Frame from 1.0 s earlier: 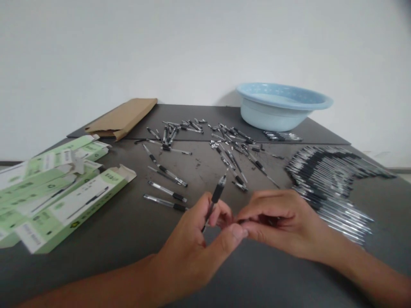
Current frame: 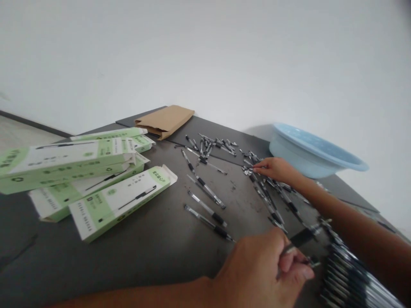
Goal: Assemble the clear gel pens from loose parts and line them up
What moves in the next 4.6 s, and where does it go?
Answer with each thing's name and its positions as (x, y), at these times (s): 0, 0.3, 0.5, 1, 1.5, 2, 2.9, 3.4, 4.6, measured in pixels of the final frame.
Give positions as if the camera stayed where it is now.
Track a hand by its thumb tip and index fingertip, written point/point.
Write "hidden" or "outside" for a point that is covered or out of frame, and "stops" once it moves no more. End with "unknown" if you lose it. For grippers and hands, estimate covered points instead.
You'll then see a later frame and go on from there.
clear gel pen with black grip: (299, 240) (307, 249) (308, 250) (301, 245) (296, 255) (297, 271) (294, 275) (294, 276) (314, 272)
clear pen cap with black clip: (311, 263) (315, 272) (315, 273) (310, 268) (319, 287) outside outside outside outside
silver cone pen tip: hidden hidden (249, 170) (253, 168) (334, 225) (355, 240) (367, 263) (348, 266) (351, 259)
left hand: (317, 286)/(282, 273) (319, 295)/(286, 277) (317, 297)/(286, 278) (309, 286)/(282, 275) (311, 294)/(289, 291) outside outside outside outside
right hand: (255, 170)/(253, 170) (252, 169)/(251, 170) (252, 170)/(250, 172) (258, 170)/(255, 171) (337, 229)/(311, 210) (361, 243)/(344, 231) (367, 269)/(367, 257) (345, 273)/(343, 261) (352, 266)/(328, 244)

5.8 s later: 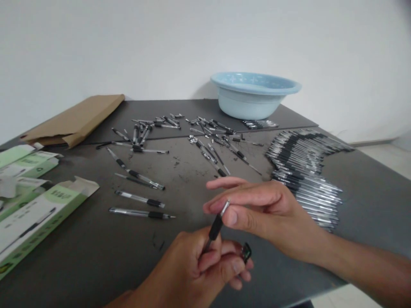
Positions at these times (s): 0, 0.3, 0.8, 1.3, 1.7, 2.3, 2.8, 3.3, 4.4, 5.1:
clear gel pen with black grip: (215, 228) (215, 229) (215, 224) (214, 221) (185, 197) (180, 193) (217, 229) hidden (225, 219) (222, 220)
clear pen cap with black clip: (246, 252) (248, 258) (247, 254) (246, 255) (232, 222) (238, 211) (246, 182) (245, 192) (237, 197) (233, 200)
silver cone pen tip: (225, 208) (222, 211) (221, 205) (220, 202) (181, 176) (176, 172) (225, 210) hidden hidden hidden
left hand: (244, 258)/(241, 277) (250, 266)/(243, 288) (254, 262)/(219, 269) (255, 260)/(219, 267) (236, 229)/(195, 240) (238, 232)/(193, 238) (219, 231)/(209, 290) unknown
right hand: (223, 222)/(212, 210) (224, 222)/(205, 210) (220, 216)/(210, 205) (217, 211)/(209, 204) (242, 228)/(222, 199) (240, 213)/(231, 206) (246, 182)/(238, 169) (244, 196)/(240, 179) (237, 208)/(232, 178) (239, 209)/(227, 184)

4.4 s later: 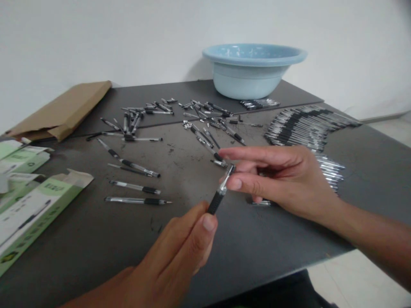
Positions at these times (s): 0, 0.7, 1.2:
left hand: (214, 220)/(210, 257) (214, 219)/(213, 252) (209, 216)/(211, 249)
right hand: (226, 191)/(221, 158) (230, 191)/(216, 166) (216, 225)/(199, 188)

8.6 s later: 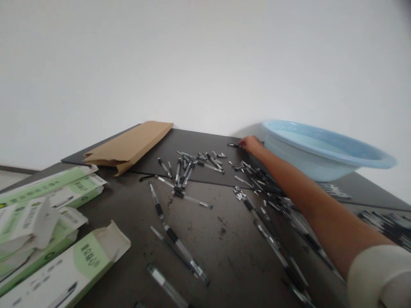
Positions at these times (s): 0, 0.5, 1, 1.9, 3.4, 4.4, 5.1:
clear pen barrel with black grip: (291, 272) (291, 272) (291, 272) (289, 260) (307, 305) (263, 264) outside
black ink refill: hidden hidden hidden hidden hidden (292, 251) (382, 288)
right hand: (238, 146)/(239, 143) (239, 145)/(239, 141) (301, 198)/(283, 184) (318, 297)/(294, 271) (315, 294)/(315, 298) (297, 261)/(301, 263) outside

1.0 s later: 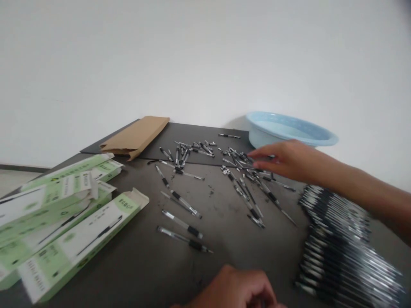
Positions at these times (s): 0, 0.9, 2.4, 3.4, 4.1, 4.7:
clear pen barrel with black grip: (253, 211) (253, 206) (253, 218) (233, 204) (245, 241) (236, 235)
black ink refill: hidden hidden hidden (256, 201) (279, 195) (363, 214)
left hand: outside outside (253, 242)/(246, 243) (246, 233)/(249, 246) (262, 257)/(263, 273) (257, 250)/(244, 205)
right hand: (257, 164)/(249, 158) (259, 213)/(251, 206) (246, 197)/(250, 205) (258, 206)/(261, 208) (285, 213)/(291, 227) (336, 237)/(334, 246)

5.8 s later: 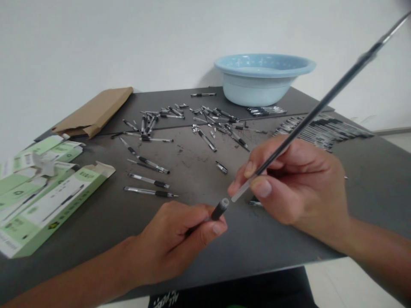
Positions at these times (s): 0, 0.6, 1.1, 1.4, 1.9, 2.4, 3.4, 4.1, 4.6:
clear pen barrel with black grip: (217, 212) (217, 214) (218, 213) (218, 212) (218, 211) (213, 209) (221, 207) (217, 199) (216, 196)
black ink refill: (321, 104) (293, 117) (287, 116) (288, 116) (283, 120) (238, 167) hidden hidden hidden
left hand: (218, 226)/(219, 239) (217, 229)/(209, 245) (219, 229)/(209, 244) (217, 228)/(207, 243) (216, 225)/(203, 243) (215, 220)/(203, 237) (219, 223)/(208, 234) (215, 217)/(202, 228) (214, 211)/(202, 228)
right hand: (232, 179)/(261, 179) (229, 185)/(247, 184) (227, 184)/(246, 184) (226, 184)/(246, 184) (224, 189)/(237, 187) (220, 202)/(215, 191) (221, 132)/(218, 131) (220, 130)/(217, 131) (217, 128)/(217, 128)

